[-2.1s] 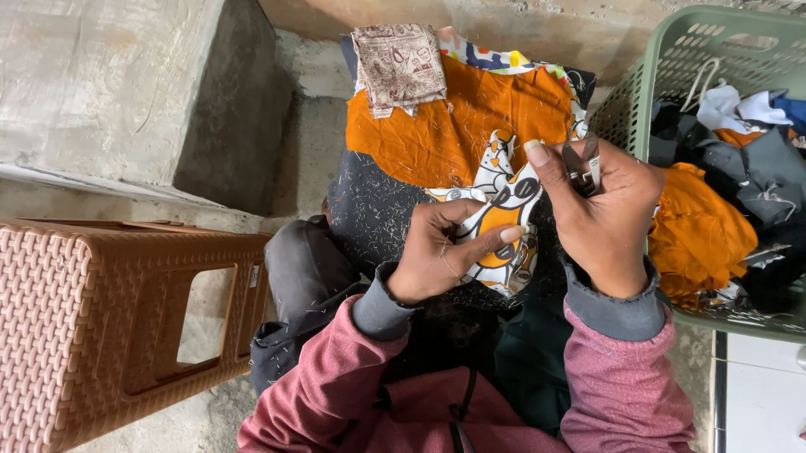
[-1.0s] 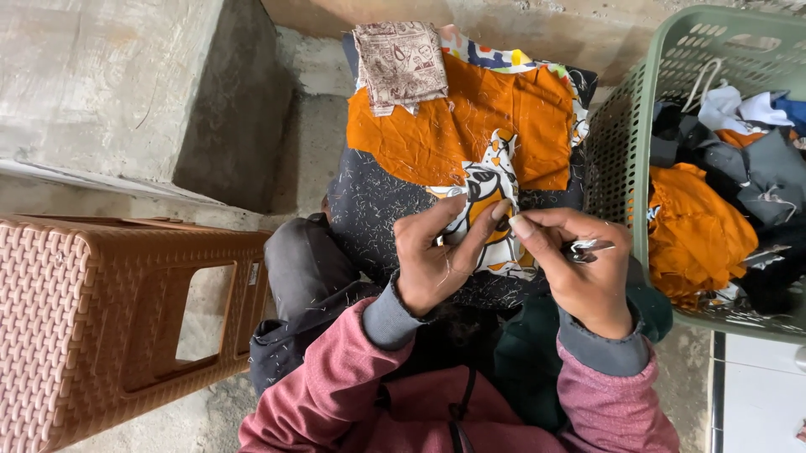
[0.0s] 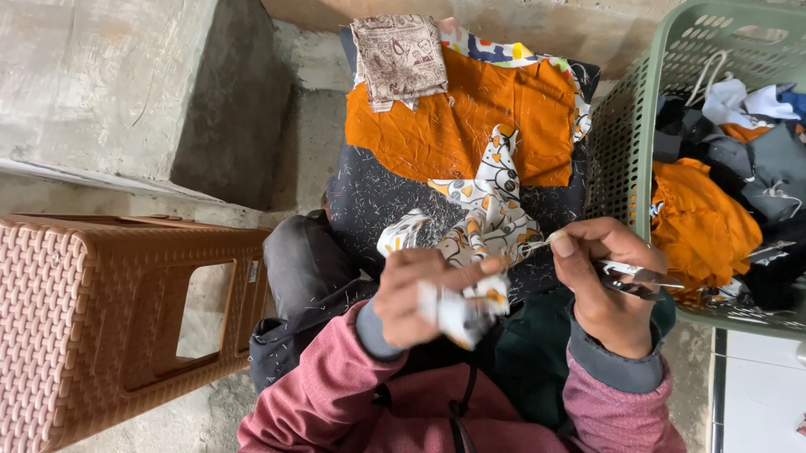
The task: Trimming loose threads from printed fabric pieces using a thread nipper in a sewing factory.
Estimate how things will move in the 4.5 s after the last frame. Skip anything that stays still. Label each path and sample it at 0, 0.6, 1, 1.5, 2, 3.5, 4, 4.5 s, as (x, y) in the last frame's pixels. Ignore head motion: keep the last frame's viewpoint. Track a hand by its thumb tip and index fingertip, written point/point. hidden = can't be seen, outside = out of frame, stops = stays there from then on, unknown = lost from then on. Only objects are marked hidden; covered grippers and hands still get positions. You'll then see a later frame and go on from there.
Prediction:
thread nipper: (633, 278) (607, 274) (565, 240) (607, 235) (609, 234) (600, 235) (593, 229) (595, 255)
left hand: (482, 309)/(481, 281) (486, 239)/(489, 207) (501, 236)/(505, 229) (503, 257)/(508, 249) (514, 243)/(501, 212) (518, 261)/(527, 234) (513, 262)/(523, 224) (511, 256)/(523, 218)
right hand: (560, 242)/(557, 238) (526, 293)/(532, 220) (502, 258)/(509, 232) (526, 224)/(528, 247) (528, 222)/(532, 244) (521, 216)/(537, 249) (612, 216)/(580, 253) (561, 245)/(560, 262)

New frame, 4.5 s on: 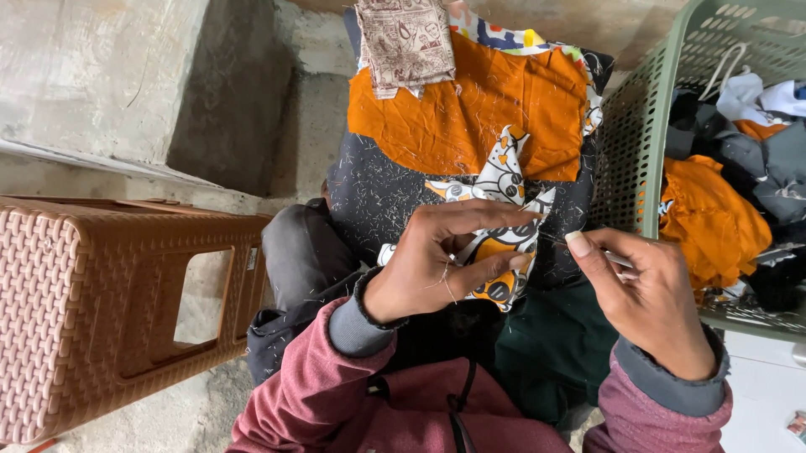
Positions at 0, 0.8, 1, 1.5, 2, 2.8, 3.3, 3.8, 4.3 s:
thread nipper: (607, 257) (596, 254) (597, 254) (596, 254) (596, 254) (596, 252) (590, 253) stops
left hand: (522, 258)/(536, 218) (528, 270)/(538, 228) (528, 273)/(541, 228) (529, 270)/(538, 225) (526, 269)/(536, 227) (523, 266)/(534, 222) (527, 282)/(537, 228) stops
right hand: (572, 245)/(570, 262) (552, 242)/(561, 271) (552, 241)/(562, 272) (547, 242)/(571, 279) (547, 242)/(561, 270) (557, 241)/(561, 263) (544, 242)/(547, 258) (542, 243)/(560, 276) (541, 243)/(556, 271)

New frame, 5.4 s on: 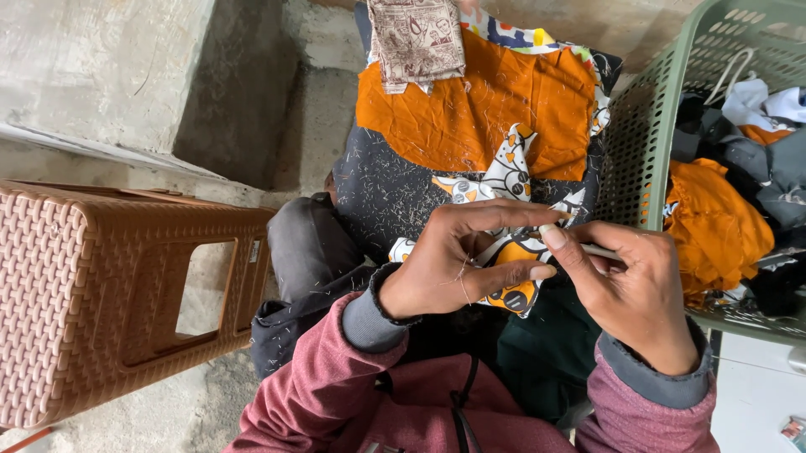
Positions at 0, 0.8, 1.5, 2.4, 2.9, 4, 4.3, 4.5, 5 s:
white duck-print fabric piece: (511, 242) (508, 236) (507, 226) (491, 211) (480, 239) (498, 221) (494, 228) (487, 237) (483, 251)
thread nipper: (594, 250) (602, 250) (621, 247) (576, 265) (592, 283) (600, 303) (592, 328) (560, 339) (561, 261)
left hand: (546, 277)/(556, 216) (540, 272)/(550, 211) (526, 258)/(535, 182) (515, 237)/(473, 149) (490, 332)/(483, 210) (494, 235)/(497, 233) (478, 201)/(485, 202) (467, 191)/(475, 192) (504, 213)/(516, 215)
right hand: (548, 236)/(577, 279) (570, 237)/(568, 265) (560, 225)/(555, 228) (514, 256)/(529, 258) (532, 246)/(532, 240) (539, 253)/(545, 244) (522, 294)/(515, 285) (500, 336)/(499, 328) (493, 270)/(496, 250)

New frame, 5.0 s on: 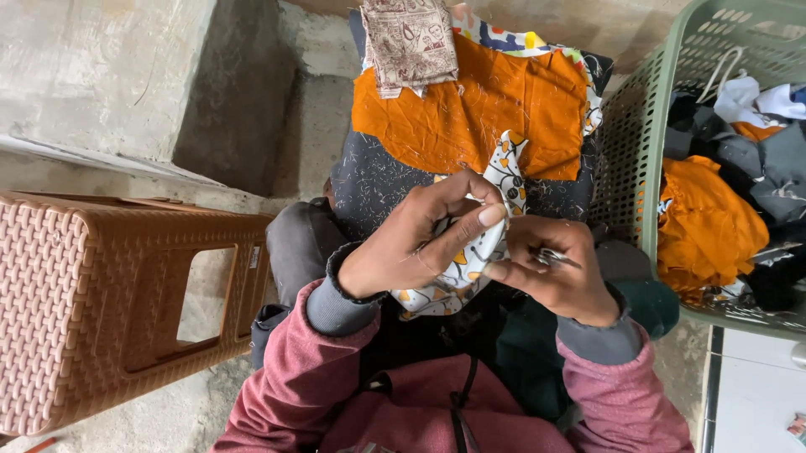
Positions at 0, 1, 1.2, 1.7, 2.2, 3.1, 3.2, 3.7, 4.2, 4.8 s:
white duck-print fabric piece: (476, 249) (476, 259) (466, 241) (476, 243) (483, 241) (515, 246) (518, 240) (517, 237) (488, 241) (478, 228)
thread nipper: (554, 258) (565, 253) (617, 263) (621, 292) (635, 301) (675, 275) (668, 272) (645, 284) (638, 275) (583, 278)
left hand: (494, 210)/(506, 212) (503, 237)/(511, 227) (496, 238)/(497, 229) (459, 197)/(478, 219) (479, 246)/(464, 226) (516, 323)/(499, 238) (524, 275)/(513, 228) (509, 255)/(504, 243) (461, 221)/(476, 214) (441, 197)/(401, 174)
right hand: (487, 268)/(490, 248) (491, 262)/(502, 261) (533, 248)/(535, 248) (533, 250)/(538, 251) (562, 237)/(565, 241) (591, 240)/(586, 230) (583, 232)/(582, 222) (576, 222)/(583, 226) (571, 229)/(569, 236) (526, 255)/(525, 258)

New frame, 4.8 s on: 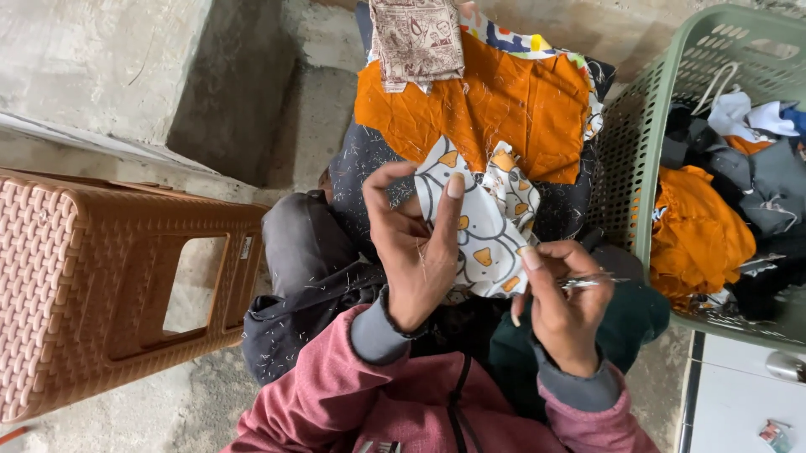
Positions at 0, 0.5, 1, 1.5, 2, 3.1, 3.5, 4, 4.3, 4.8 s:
white duck-print fabric piece: (484, 226) (489, 222) (469, 219) (477, 223) (490, 231) (484, 228) (467, 227) (454, 232) (447, 235) (457, 228)
thread nipper: (584, 281) (576, 269) (574, 224) (548, 215) hidden hidden hidden (556, 212) stops
left hand: (450, 193)/(411, 169) (504, 243)/(488, 188) (492, 242)/(460, 161) (500, 264)/(473, 169) (520, 284)/(515, 192) (509, 288)/(486, 182) (473, 252)/(443, 164) (450, 254)/(448, 185) (437, 245)/(440, 186) (425, 178)/(412, 122)
right hand: (529, 256)/(528, 259) (525, 244)/(521, 246) (599, 225)/(549, 216) (539, 214)/(562, 216) (526, 246)/(520, 248) (573, 209)/(561, 237) (603, 199)/(592, 206) (482, 277)/(457, 232) (502, 290)/(477, 274) (518, 290)/(504, 247)

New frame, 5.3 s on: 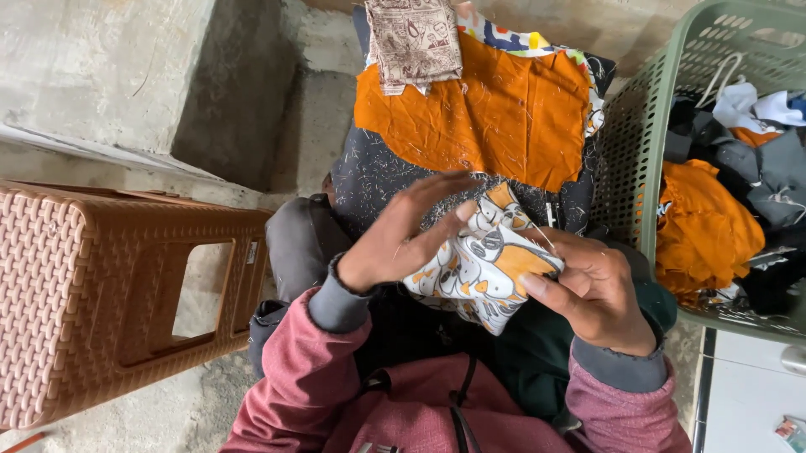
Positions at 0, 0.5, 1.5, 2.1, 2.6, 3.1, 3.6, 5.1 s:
left hand: (469, 209)/(482, 183) (472, 227)/(483, 243) (490, 259)/(482, 249) (512, 262)/(467, 241) (521, 298)/(493, 263) (516, 297)/(488, 263) (510, 293)/(481, 257) (481, 282)/(448, 246)
right hand: (531, 287)/(522, 268) (535, 287)/(529, 273) (529, 290)/(533, 285) (521, 285)/(523, 277) (504, 268)/(502, 268) (514, 251)/(518, 268) (523, 242)/(524, 266) (567, 229)/(556, 238)

